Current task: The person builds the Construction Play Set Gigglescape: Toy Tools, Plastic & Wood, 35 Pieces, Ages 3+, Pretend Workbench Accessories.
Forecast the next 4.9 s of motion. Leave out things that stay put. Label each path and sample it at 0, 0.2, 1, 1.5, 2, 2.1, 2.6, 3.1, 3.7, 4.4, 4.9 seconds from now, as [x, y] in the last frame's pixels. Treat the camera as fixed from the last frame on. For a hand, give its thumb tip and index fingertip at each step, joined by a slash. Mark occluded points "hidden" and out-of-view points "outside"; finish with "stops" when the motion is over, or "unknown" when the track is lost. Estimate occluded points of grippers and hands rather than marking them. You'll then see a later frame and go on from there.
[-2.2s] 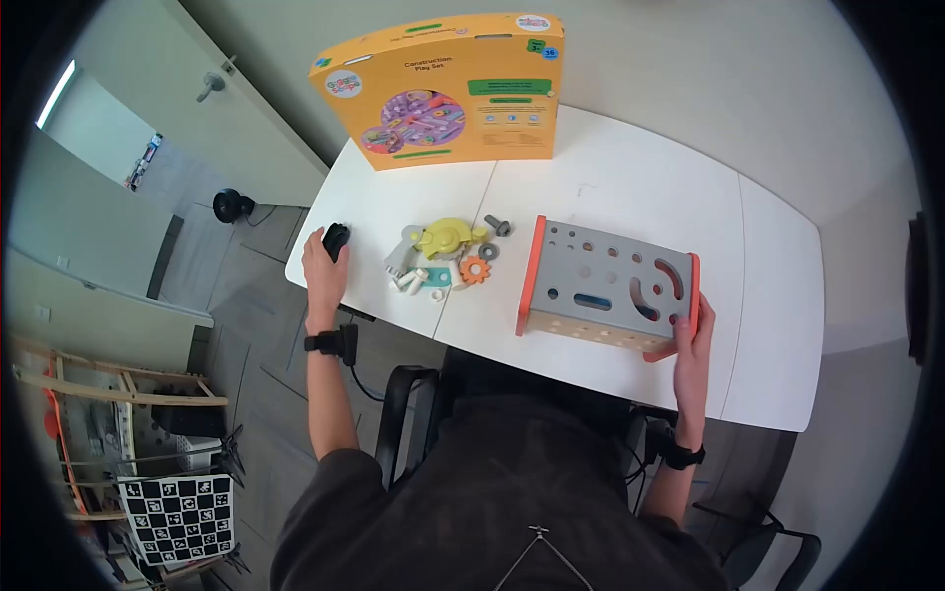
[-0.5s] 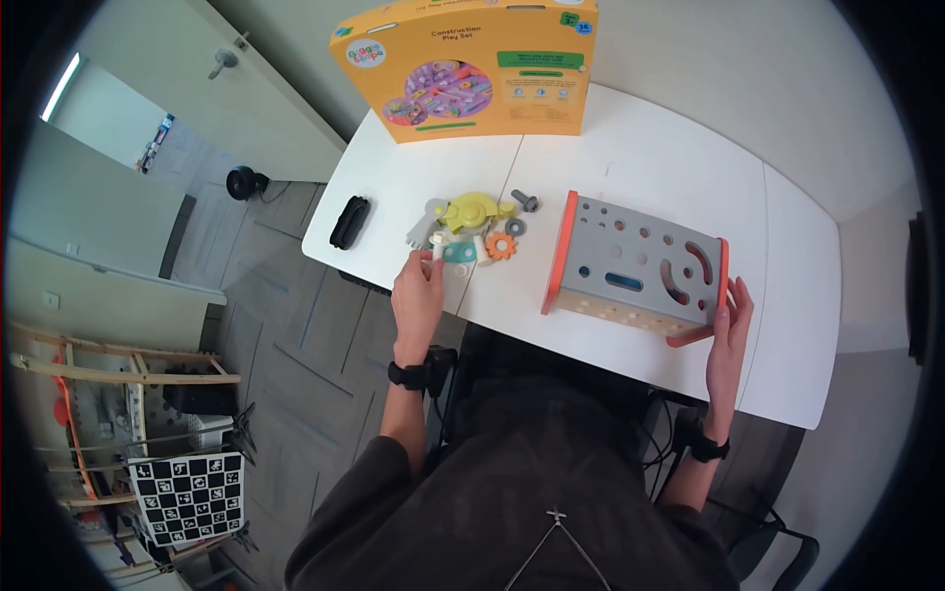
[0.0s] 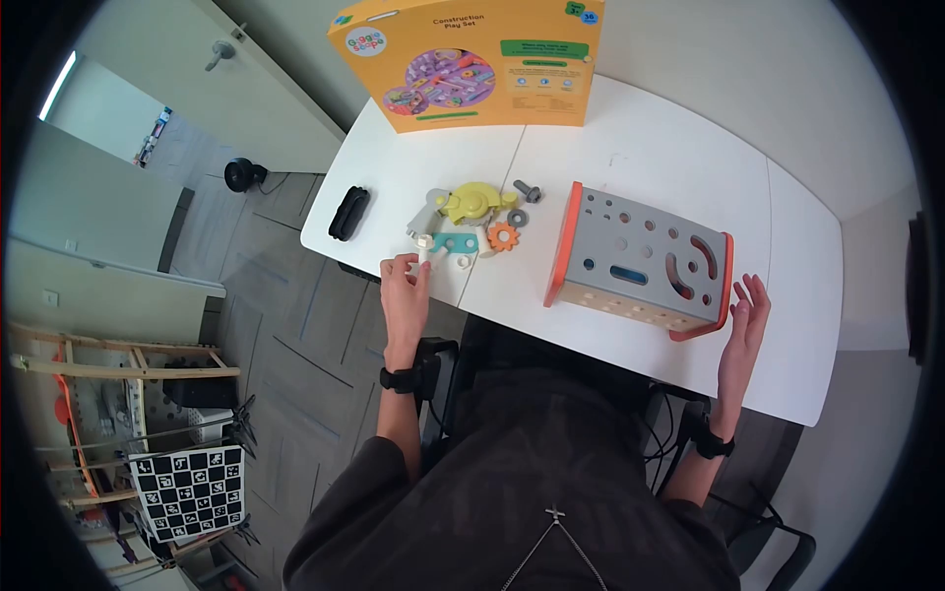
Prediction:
large white toy bolt: [424, 248] [439, 255] [435, 240] [471, 231] [712, 316] [715, 317] [718, 299] [715, 296] [713, 291] [715, 298] hidden
left hand: [424, 263]/[415, 260] [435, 264]/[426, 260] [430, 247]/[425, 246] [459, 246]/[457, 240] [698, 321]/[697, 303] [702, 322]/[701, 302] [684, 307]/[696, 284] [705, 303]/[712, 279] [709, 305]/[715, 276] [704, 303]/[714, 278] [716, 307]/[714, 270]
right hand: [745, 299]/[753, 275] [741, 298]/[749, 274] [744, 300]/[752, 274] [735, 310]/[742, 277] [742, 333]/[742, 309] [741, 336]/[744, 312] [735, 311]/[738, 294] [719, 303]/[736, 288] [716, 300]/[730, 283] [724, 308]/[730, 296] [717, 294]/[730, 286]

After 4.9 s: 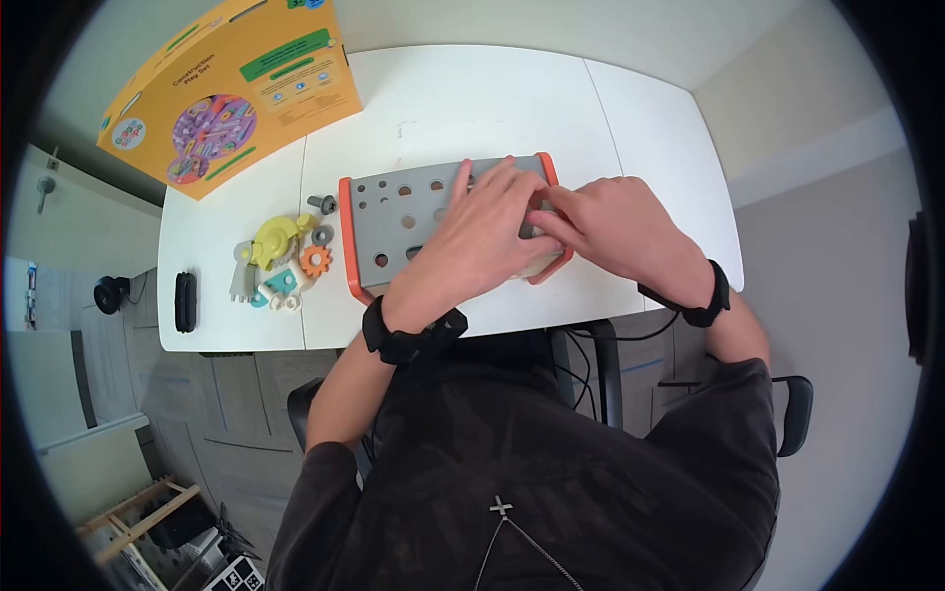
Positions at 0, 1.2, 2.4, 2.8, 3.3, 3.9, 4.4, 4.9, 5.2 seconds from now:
left hand: [551, 240]/[534, 200] [554, 243]/[531, 216] [527, 238]/[508, 207] [534, 241]/[519, 215] [530, 237]/[522, 205] [519, 242]/[517, 195] [522, 243]/[525, 189] [526, 257]/[528, 197] [521, 262]/[522, 208]
right hand: [545, 225]/[560, 209] [549, 226]/[557, 206] [546, 237]/[549, 217] [547, 224]/[558, 209] [539, 232]/[554, 217] [541, 247]/[544, 231] [533, 247]/[546, 233] [542, 245]/[555, 221] [527, 238]/[549, 218]

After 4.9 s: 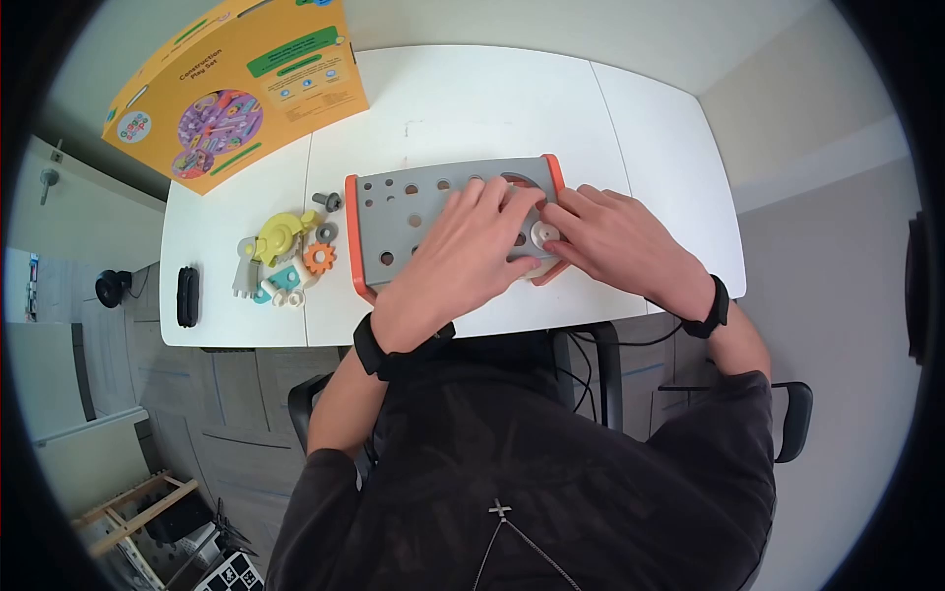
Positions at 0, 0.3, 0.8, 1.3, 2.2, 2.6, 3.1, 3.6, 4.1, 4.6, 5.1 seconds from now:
wooden toy toolbox with gray panel and orange ends: [458, 222] [458, 223] [456, 216] [456, 216] [456, 216] [456, 216] [456, 216] [454, 207] [454, 202] [435, 194] [443, 255]
large white toy bolt: [545, 233] [539, 233] [540, 225] [541, 217] [541, 219] [541, 219] [541, 219] hidden hidden hidden [500, 318]
gray toy bolt: [326, 199] [326, 199] [326, 199] [328, 201] [501, 297] [499, 284] [505, 274] [500, 256] [499, 242] [512, 248] [496, 280]
left hand: [531, 258]/[535, 198] [526, 263]/[528, 209] [534, 245]/[528, 205] [326, 201]/[310, 197] [503, 323]/[487, 306] [490, 310]/[483, 291] [463, 347]/[465, 334] [408, 361]/[412, 335] [447, 324]/[450, 305] [434, 312]/[429, 276] [414, 315]/[405, 259]
right hand: [547, 247]/[561, 223] [533, 239]/[554, 220] [526, 227]/[555, 214] [523, 218]/[553, 213] [515, 328]/[514, 304] [512, 308]/[508, 289] [522, 295]/[517, 274] [509, 272]/[509, 218] [500, 255]/[508, 206] [497, 265]/[527, 214] [519, 266]/[491, 282]

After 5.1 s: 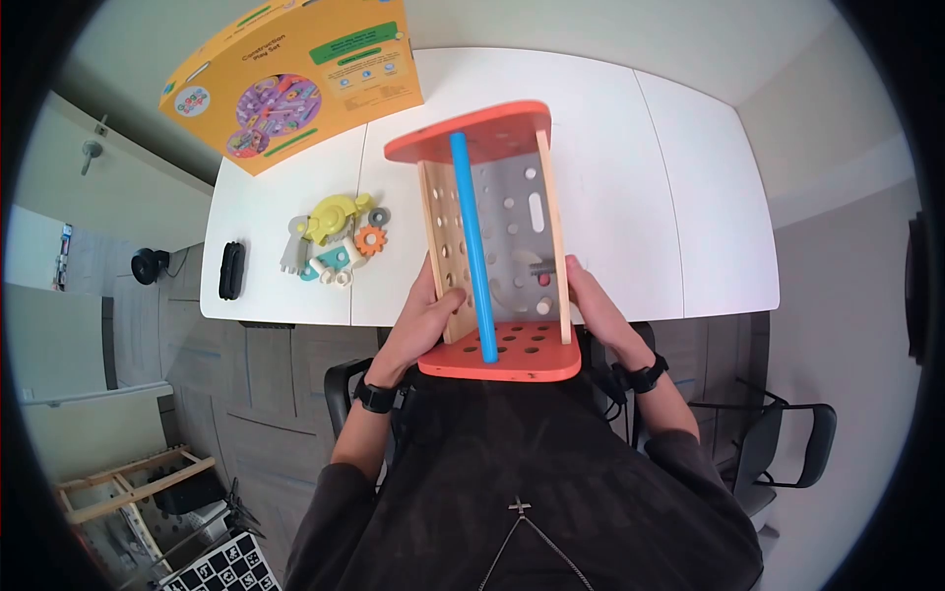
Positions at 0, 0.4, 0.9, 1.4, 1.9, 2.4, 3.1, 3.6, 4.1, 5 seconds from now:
wooden toy toolbox with gray panel and orange ends: [492, 244] [503, 279] [509, 286] [504, 286] [499, 285] [494, 283] stops
large white toy bolt: [543, 306] [535, 330] [530, 340] [531, 337] [532, 336] stops
gray toy bolt: [542, 269] [539, 298] stops
gray toy nut: [378, 217] [378, 217] [378, 217] [383, 215] [470, 269] [497, 284] [526, 300] stops
left hand: [462, 296]/[456, 244] [464, 315]/[454, 260] [420, 267]/[420, 250] [385, 227]/[378, 221] [468, 289]/[468, 273] [498, 311]/[506, 289] [524, 312]/[523, 291] [524, 314]/[510, 306] stops
right hand: [564, 255]/[536, 272] [546, 309]/[549, 279] [547, 322]/[545, 298] [545, 315]/[543, 293] [544, 314]/[542, 290] [542, 314]/[541, 286] stops

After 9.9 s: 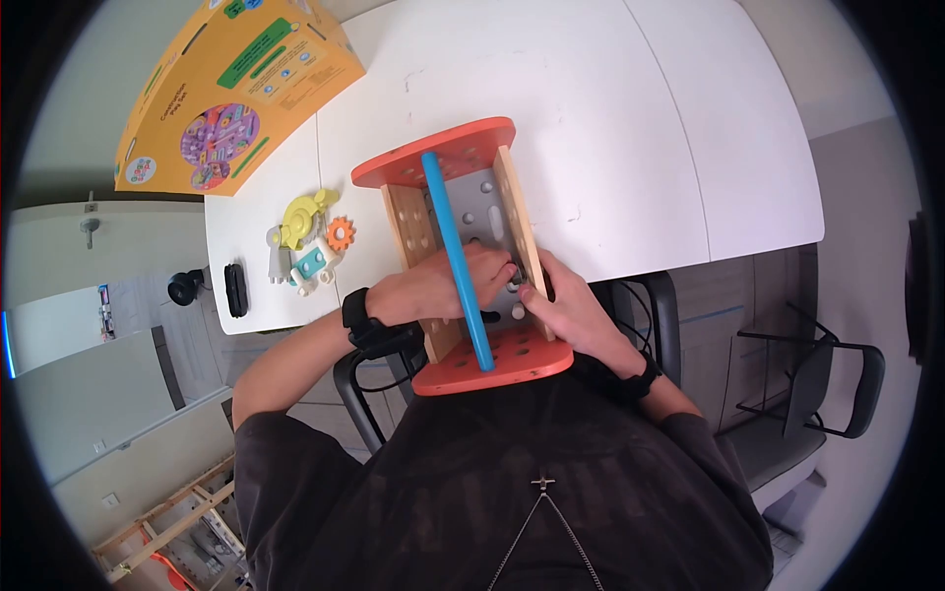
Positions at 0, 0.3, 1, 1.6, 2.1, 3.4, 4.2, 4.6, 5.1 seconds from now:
wooden toy toolbox with gray panel and orange ends: [462, 256] [463, 255] [464, 256] [463, 255] [463, 256] [463, 243] [442, 147] stops
large white toy bolt: [518, 312] [518, 311] [518, 312] [518, 311] [518, 311] hidden [556, 113] [540, 129] [540, 134]
left hand: [513, 285]/[498, 268] [513, 285]/[498, 270] [516, 274]/[504, 266] [517, 275]/[512, 267] [516, 276]/[508, 274] [464, 296]/[455, 246] [394, 303]/[404, 296] [334, 275]/[320, 256] [352, 243]/[345, 232]
right hand: [521, 292]/[522, 249] [520, 291]/[521, 246] [521, 291]/[522, 243] [521, 293]/[521, 249] [520, 290]/[521, 245] [534, 281]/[518, 246] [534, 202]/[484, 175] [526, 194]/[474, 189] [521, 209]/[475, 190]

